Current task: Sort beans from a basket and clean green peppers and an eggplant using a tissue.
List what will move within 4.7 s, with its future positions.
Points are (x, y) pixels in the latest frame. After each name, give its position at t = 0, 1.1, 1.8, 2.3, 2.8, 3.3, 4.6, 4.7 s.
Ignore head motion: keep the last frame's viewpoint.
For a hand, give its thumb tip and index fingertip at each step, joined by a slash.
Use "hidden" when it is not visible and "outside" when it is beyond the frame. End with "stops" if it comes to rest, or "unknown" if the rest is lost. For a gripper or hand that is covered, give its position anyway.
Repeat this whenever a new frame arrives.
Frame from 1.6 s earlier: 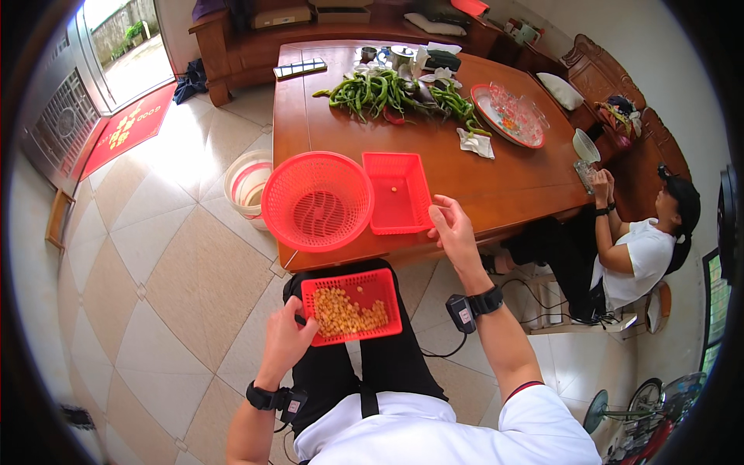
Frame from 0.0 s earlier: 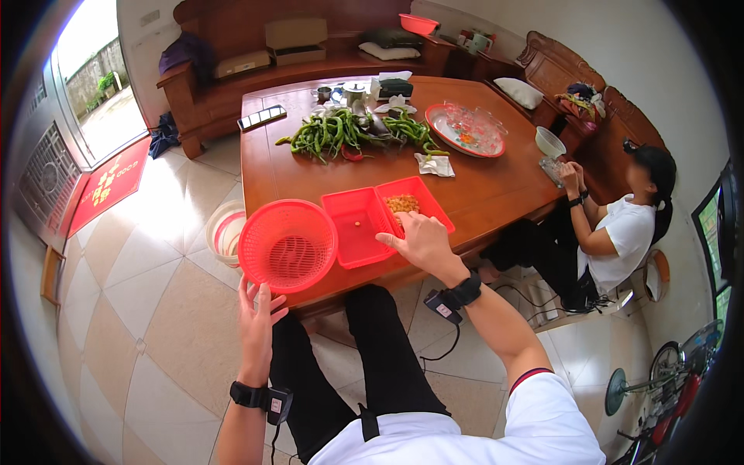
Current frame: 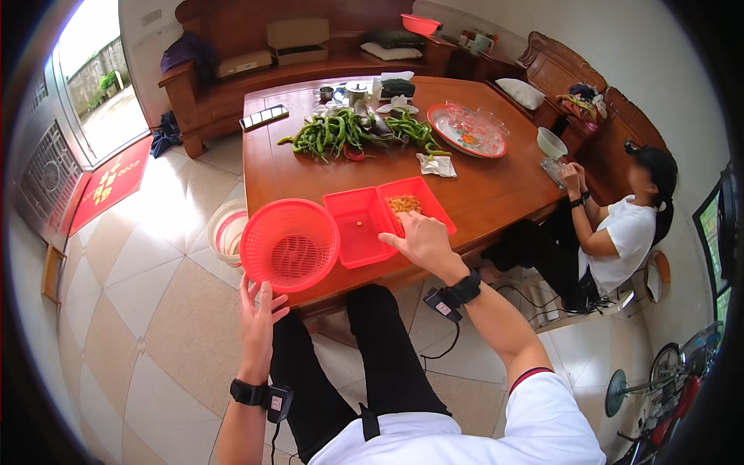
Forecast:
red rectangular basket with beans: (416, 207) (422, 193) (476, 196) (498, 178) stops
empty red rectangular basket: (360, 227) (385, 220) (436, 209) (469, 186) (473, 182) (473, 182) (476, 172) (482, 170)
round red colander: (289, 245) (294, 255) (296, 260) (339, 259) (376, 242) (452, 177) (301, 175) (301, 175)
left hand: (261, 279)/(251, 268) (264, 280)/(254, 261) (262, 285)/(252, 264) (303, 281)/(293, 259) (333, 270)/(318, 245) (287, 269)/(286, 259) (281, 258)/(275, 242) (281, 258)/(275, 242)
right hand: (383, 232)/(400, 218) (416, 215)/(422, 215) (461, 208)/(466, 208) (485, 179)/(492, 174) (416, 238)/(412, 231) (480, 188)/(478, 189) (493, 180)/(492, 187) (499, 173)/(496, 182)

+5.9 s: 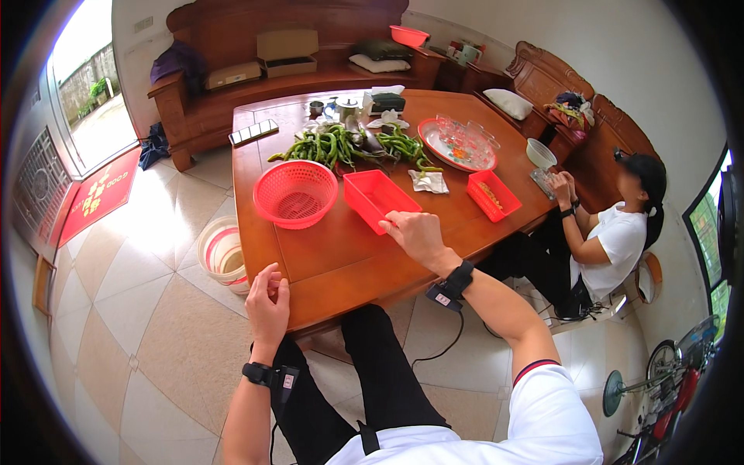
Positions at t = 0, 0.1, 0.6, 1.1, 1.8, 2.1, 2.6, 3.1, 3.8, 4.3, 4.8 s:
empty red rectangular basket: (380, 199) (376, 198) (364, 194) (331, 227) (294, 254) (243, 244) (213, 255) (222, 261) (215, 233) (225, 169) (228, 164)
round red colander: (295, 194) (295, 194) (297, 194) (263, 260) (249, 315) (214, 313) (200, 318) (210, 324) (203, 300) (195, 228) (196, 215)
large bunch of green peppers: (323, 146) (323, 146) (323, 146) (323, 146) (323, 146) (323, 146) (318, 160) (317, 173) (332, 207) (321, 225) (337, 206)
long green pepper: hidden hidden hidden hidden hidden hidden hidden hidden (324, 237) (331, 259) (337, 265)
left hand: (282, 277)/(275, 261) (282, 277)/(275, 262) (283, 276)/(276, 261) (279, 259)/(280, 228) (262, 274)/(263, 270) (218, 267)/(219, 262) (185, 280)/(191, 274) (201, 286)/(201, 279) (188, 261)/(195, 252) (194, 189)/(201, 181) (200, 176)/(205, 174)
right hand: (380, 223)/(391, 220) (370, 227)/(382, 215) (328, 219)/(333, 206) (322, 266)/(314, 260) (348, 255)/(342, 221) (347, 159)/(356, 139) (314, 140)/(325, 132) (312, 159)/(322, 153) (284, 164)/(290, 146) (304, 222)/(300, 206) (284, 183)/(278, 169)

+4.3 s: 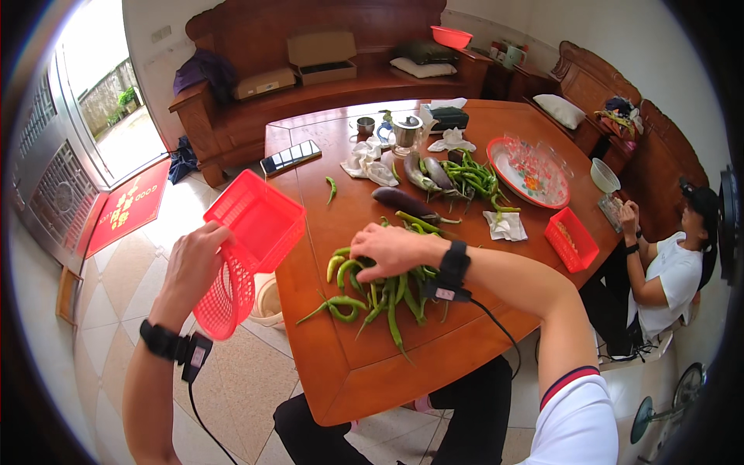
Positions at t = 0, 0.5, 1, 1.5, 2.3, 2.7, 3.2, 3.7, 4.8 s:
empty red rectangular basket: (256, 220) (259, 209) (289, 209) (328, 209) (344, 207) stops
round red colander: (224, 293) (225, 272) (244, 257) (267, 217) stops
folded white tissue: (506, 226) (506, 226) (506, 226) (499, 226) (487, 235) (370, 344) (352, 383) (358, 383) (361, 380)
large bunch of green peppers: (381, 285) (405, 278) stops
small bunch of green peppers: (473, 178) (473, 178) (473, 178) (473, 178) (473, 178) (473, 178) (463, 172) (462, 170) (521, 236)
short green pepper: (331, 188) (332, 184) (386, 230) stops
long green pepper: (394, 325) (406, 345) stops
left hand: (218, 246)/(226, 238) (226, 227)/(232, 224) (253, 224)/(259, 221) (289, 202)/(307, 194) (401, 293)/(399, 248) (342, 324)/(355, 314) (330, 365)/(340, 367) (340, 369)/(348, 368) (344, 363)/(354, 363)
right hand: (361, 279)/(354, 255) (333, 223)/(324, 204) (393, 263)/(390, 252) (507, 238)/(510, 227) (505, 235)/(502, 232) (419, 315)/(418, 299) (459, 171)/(476, 154) (456, 186)/(467, 157) (510, 246)/(525, 209)

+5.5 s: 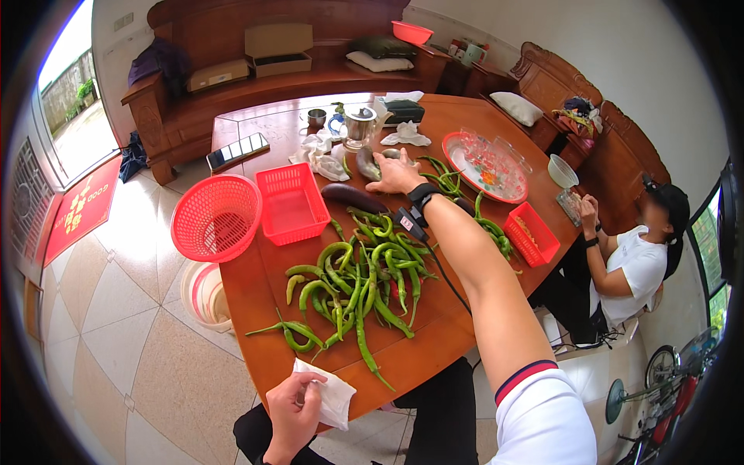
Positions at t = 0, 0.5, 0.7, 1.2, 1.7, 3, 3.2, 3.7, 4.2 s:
folded white tissue: (328, 394) (331, 389) (330, 388) (329, 386) (335, 397) (312, 394) (312, 389) (278, 382) (313, 337)
pair of pale eggplants: (380, 164) (396, 167) (407, 186) (430, 238) (436, 248) stops
dark purple eggplant: (352, 196) (352, 196) (352, 196) (352, 196) (352, 196) (428, 210) (431, 217) (442, 210) (442, 210)
left hand: (312, 382)/(320, 377) (313, 375)/(322, 374) (313, 373)/(321, 372) (311, 370)/(320, 369) (320, 387)/(328, 381) (302, 362)/(302, 377) (297, 351)/(299, 363) (278, 340)/(257, 316) (329, 293)/(305, 266)
right hand: (366, 188)/(375, 152) (396, 190)/(396, 173) (416, 211)/(412, 192) (444, 267)/(444, 241) (354, 174)/(348, 171) (433, 219)/(444, 206) (419, 217)/(437, 200) (331, 225)/(336, 228) (372, 244)/(383, 239)

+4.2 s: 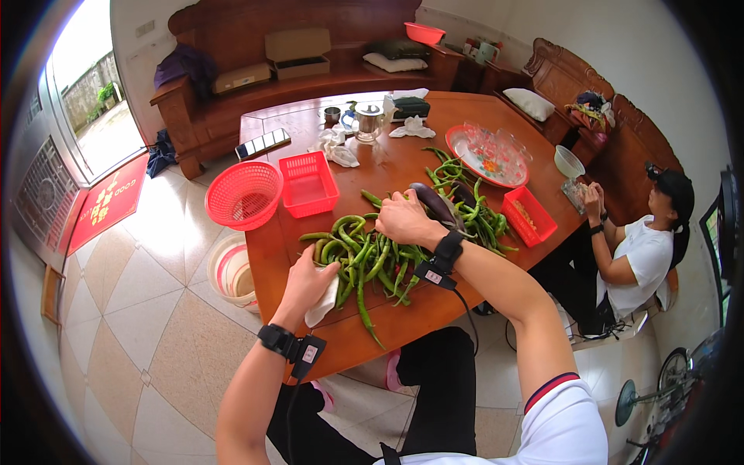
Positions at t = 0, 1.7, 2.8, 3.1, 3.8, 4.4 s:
folded white tissue: (322, 301) (414, 275) (322, 345) (319, 351) (313, 348) (319, 353)
large bunch of green peppers: (366, 256) (425, 225) (427, 229) (428, 237) stops
long green pepper: (364, 312) (435, 288) (481, 284) stops
left hand: (337, 261)/(318, 239) (423, 236)/(401, 224) (319, 306)/(320, 297) (313, 317)/(314, 307) (313, 326)/(311, 315) (315, 325)/(315, 315)
right hand: (378, 223)/(389, 219) (450, 244)/(473, 194) (396, 257)/(393, 238) (451, 161)/(454, 159) (437, 172)/(445, 160) (448, 155)/(448, 153)

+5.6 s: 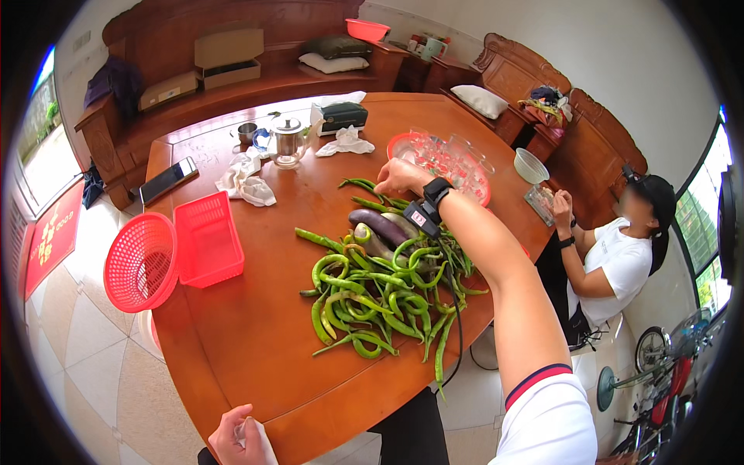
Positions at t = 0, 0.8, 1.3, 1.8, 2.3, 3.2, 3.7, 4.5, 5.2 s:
empty red rectangular basket: (208, 239) (208, 239) (208, 239) (208, 239) (208, 239) (266, 348) (281, 410) stops
round red colander: (142, 262) (142, 262) (142, 262) (142, 262) (142, 262) (187, 355) (203, 385) (182, 335) (182, 335)
folded white tissue: (258, 442) (262, 446) (258, 439) (260, 432) (266, 429) (226, 425) (233, 445) (244, 435) outside
slender green pepper: (360, 184) (386, 207) (392, 213) hidden hidden hidden hidden hidden hidden
long green pepper: (442, 346) (442, 346) (439, 358) (456, 354) hidden hidden hidden hidden hidden
left hand: (250, 418)/(249, 407) (248, 412)/(249, 403) (245, 402)/(248, 396) (247, 396)/(250, 389) (252, 395)/(254, 386) (213, 385)/(208, 372) (219, 407)/(210, 389) (225, 399)/(179, 364) (267, 450)/(233, 418)
right hand: (374, 188)/(380, 185) (411, 206)/(413, 204) (451, 344)/(440, 329) (463, 323)/(461, 314) (337, 254)/(331, 231) (319, 360)/(307, 334) (360, 351)/(351, 324) (320, 335)/(316, 318) (361, 317)/(357, 298)

